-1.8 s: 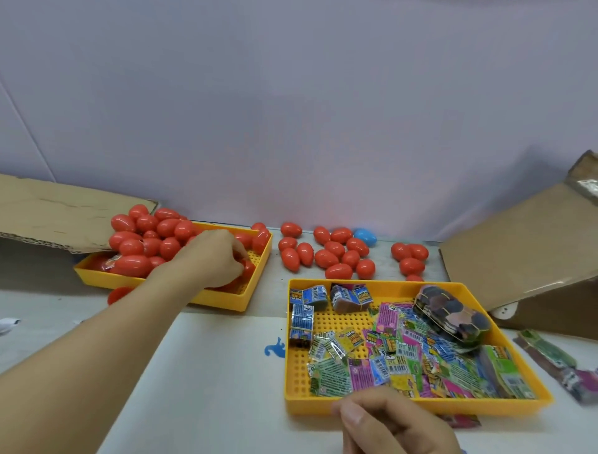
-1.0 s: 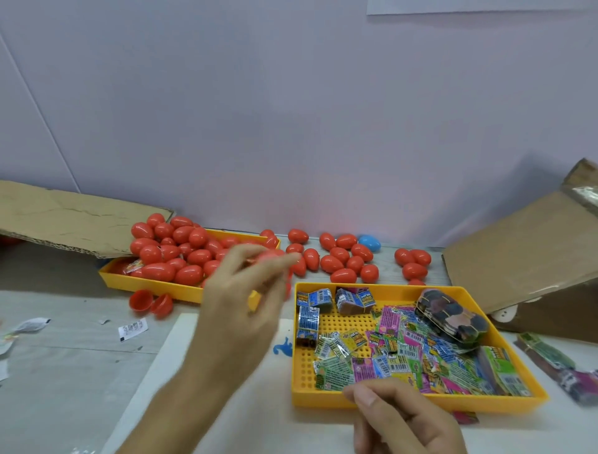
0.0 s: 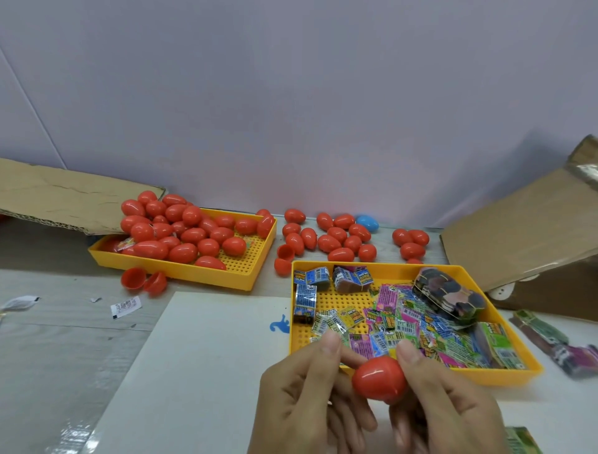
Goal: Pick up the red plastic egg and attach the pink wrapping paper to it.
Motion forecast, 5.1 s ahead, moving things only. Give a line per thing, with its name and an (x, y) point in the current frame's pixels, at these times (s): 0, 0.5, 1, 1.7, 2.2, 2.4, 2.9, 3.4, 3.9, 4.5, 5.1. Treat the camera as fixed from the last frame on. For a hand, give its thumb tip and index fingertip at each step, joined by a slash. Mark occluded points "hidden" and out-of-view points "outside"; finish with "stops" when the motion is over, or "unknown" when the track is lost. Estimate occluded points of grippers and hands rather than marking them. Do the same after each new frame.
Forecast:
red plastic egg: (379, 378) (370, 355) (373, 358) (392, 401) (387, 371) (375, 366) (377, 369) (380, 359) (378, 368) (357, 352) (359, 347)
left hand: (332, 345)/(379, 385) (386, 397)/(380, 351) (354, 359)/(358, 344) (394, 383)/(382, 375) (375, 360)/(362, 350) (354, 335)/(364, 365) (378, 377)/(386, 355) (354, 350)/(379, 344) (378, 374)/(384, 345) (377, 368)/(374, 333) (379, 367)/(365, 327)
right hand: (367, 356)/(393, 428) (377, 386)/(368, 331) (373, 386)/(374, 347) (412, 358)/(385, 383) (399, 375)/(386, 361) (379, 390)/(377, 348) (400, 369)/(390, 370) (406, 371)/(378, 346) (411, 367)/(387, 383) (432, 350)/(427, 334) (404, 354)/(416, 342)

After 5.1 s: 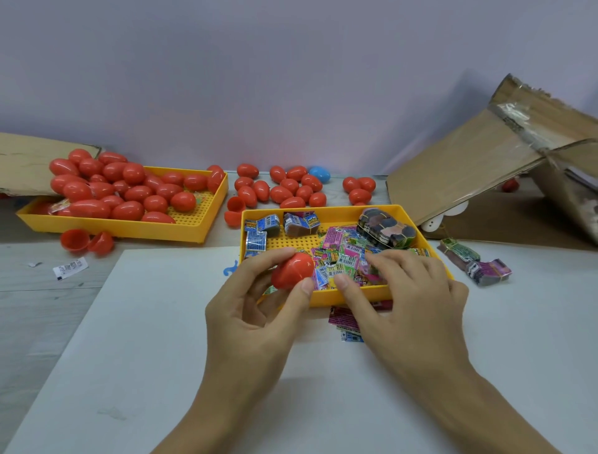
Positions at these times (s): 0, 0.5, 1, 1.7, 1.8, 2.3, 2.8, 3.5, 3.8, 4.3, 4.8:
red plastic egg: (293, 271) (289, 274) (287, 278) (289, 314) (287, 313) (285, 310) (294, 313) (300, 331) (297, 340) stops
pink wrapping sleeve: (344, 316) (344, 316) (344, 300) (335, 294) (336, 294) (338, 297) (348, 301) (343, 295) (342, 319) (335, 336) (333, 321)
left hand: (312, 285)/(298, 252) (305, 282)/(294, 256) (305, 289)/(295, 263) (332, 291)/(345, 294) (330, 289)/(342, 294) (327, 289)/(337, 307) (338, 295)/(346, 292) (335, 315)/(333, 314) (328, 327)/(334, 330) (325, 335)/(329, 331) (325, 340)/(320, 334)
right hand: (340, 277)/(354, 269) (365, 310)/(362, 326) (344, 306)/(348, 313) (349, 277)/(356, 328) (353, 278)/(337, 312) (345, 315)/(329, 280) (347, 297)/(349, 292) (354, 306)/(352, 295) (355, 319)/(318, 298) (337, 360)/(336, 334) (337, 334)/(328, 308)

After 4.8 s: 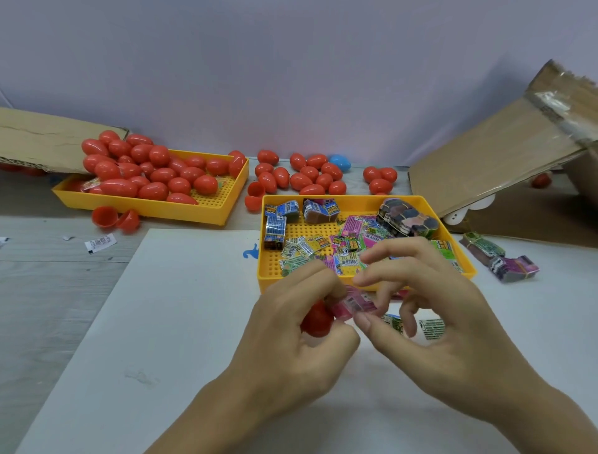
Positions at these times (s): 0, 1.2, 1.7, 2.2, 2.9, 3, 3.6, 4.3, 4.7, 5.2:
red plastic egg: (317, 319) (314, 337) (313, 339) (295, 314) (292, 312) (289, 309) (305, 320) (315, 340) (289, 315) (305, 326)
pink wrapping sleeve: (353, 303) (345, 323) (340, 331) (355, 329) (359, 290) (360, 293) (382, 303) (358, 294) (374, 292) (370, 299)
left hand: (345, 322)/(340, 316) (356, 338)/(334, 336) (356, 340)/(335, 340) (352, 309)/(347, 303) (353, 296)/(352, 305) (345, 291)/(345, 302) (373, 307)/(381, 280) (348, 301)/(342, 307) (345, 292)/(344, 298) (383, 314)/(364, 317)
right hand: (357, 317)/(350, 290) (349, 347)/(350, 314) (343, 341)/(343, 327) (353, 329)/(362, 340) (379, 297)/(369, 321) (378, 304)/(369, 319) (374, 283)/(379, 318) (358, 306)/(336, 282) (361, 313)/(353, 290) (370, 302)/(352, 282)

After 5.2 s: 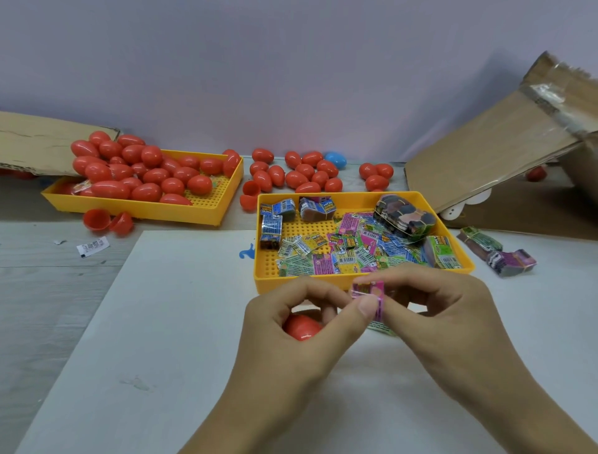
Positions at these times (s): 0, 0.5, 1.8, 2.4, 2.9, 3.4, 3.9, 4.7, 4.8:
red plastic egg: (303, 328) (308, 337) (327, 280) (293, 286) (310, 274) (314, 273) (319, 285) (314, 290) (315, 289)
pink wrapping sleeve: (368, 298) (357, 308) (361, 277) (354, 280) (360, 286) (362, 299) (352, 300) (342, 315) (343, 314)
left hand: (383, 313)/(362, 316) (358, 309)/(349, 316) (323, 272)/(324, 272) (354, 274)/(341, 246) (348, 289)/(318, 245) (295, 268)/(336, 231) (309, 269)/(342, 273) (329, 285)/(350, 279) (330, 284)/(350, 286)
right hand: (368, 301)/(350, 281) (363, 303)/(403, 302) (367, 290)/(354, 301) (358, 296)/(347, 303) (377, 296)/(372, 322) (392, 299)/(363, 313) (354, 312)/(356, 313) (350, 327)/(354, 327) (350, 329)/(354, 329)

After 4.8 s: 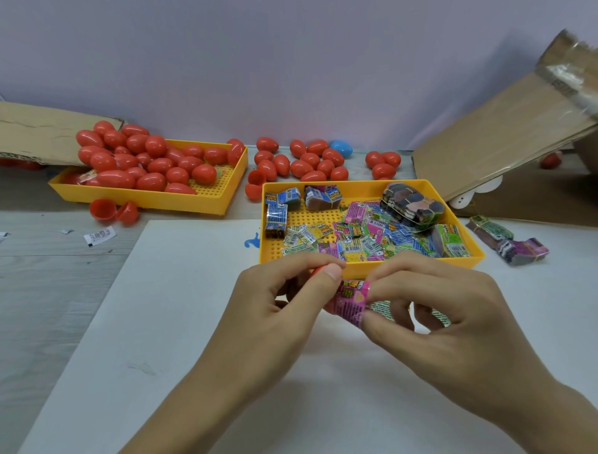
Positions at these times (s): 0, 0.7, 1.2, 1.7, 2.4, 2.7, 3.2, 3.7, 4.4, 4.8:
red plastic egg: (320, 276) (334, 266) (355, 280) (354, 277) (368, 276) (357, 274) (354, 295) (358, 294) (352, 279) (348, 273)
pink wrapping sleeve: (349, 301) (364, 279) (382, 281) (382, 287) (386, 289) (375, 289) (360, 292) (355, 293) (363, 294) (348, 271)
left hand: (337, 270)/(357, 272) (357, 275)/(360, 247) (373, 289)/(372, 231) (395, 302)/(378, 237) (367, 295)/(366, 235) (369, 293)/(365, 245) (370, 276)/(356, 277) (348, 285)/(354, 262) (364, 304)/(344, 239) (353, 281)/(352, 254)
right hand: (357, 316)/(361, 316) (366, 280)/(370, 271) (410, 268)/(352, 262) (378, 274)/(350, 275) (388, 268)/(349, 268) (385, 275)/(348, 271) (347, 292)/(352, 244) (344, 309)/(337, 261) (355, 276)/(345, 272) (356, 301)/(356, 254)

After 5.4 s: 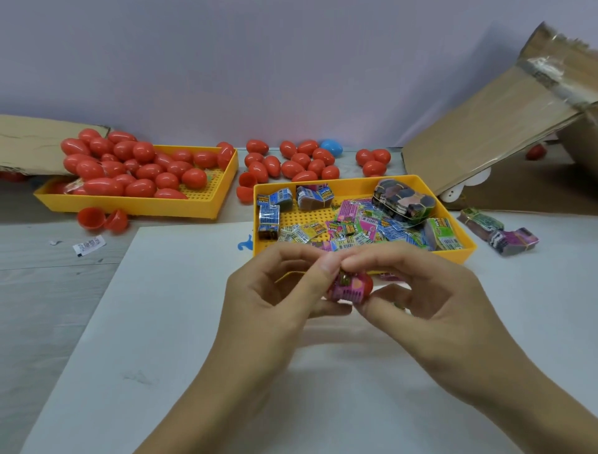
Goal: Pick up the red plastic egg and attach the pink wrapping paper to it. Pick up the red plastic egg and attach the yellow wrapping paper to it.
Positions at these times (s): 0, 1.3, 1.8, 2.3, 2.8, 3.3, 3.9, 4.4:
red plastic egg: (194, 178) (194, 178) (245, 194) (310, 214) (344, 276) (328, 289) (329, 279) (343, 283)
left hand: (335, 263)/(341, 264) (329, 267)/(325, 270) (190, 158)/(203, 134) (333, 231)/(317, 198) (351, 274)/(335, 273) (318, 266)/(323, 275) (297, 256)/(320, 296) (339, 309)/(314, 236)
right hand: (357, 301)/(338, 266) (365, 257)/(334, 263) (315, 303)/(295, 303) (341, 278)/(324, 282) (360, 242)/(337, 303) (324, 314)/(313, 261) (336, 310)/(328, 266) (362, 258)/(343, 294)

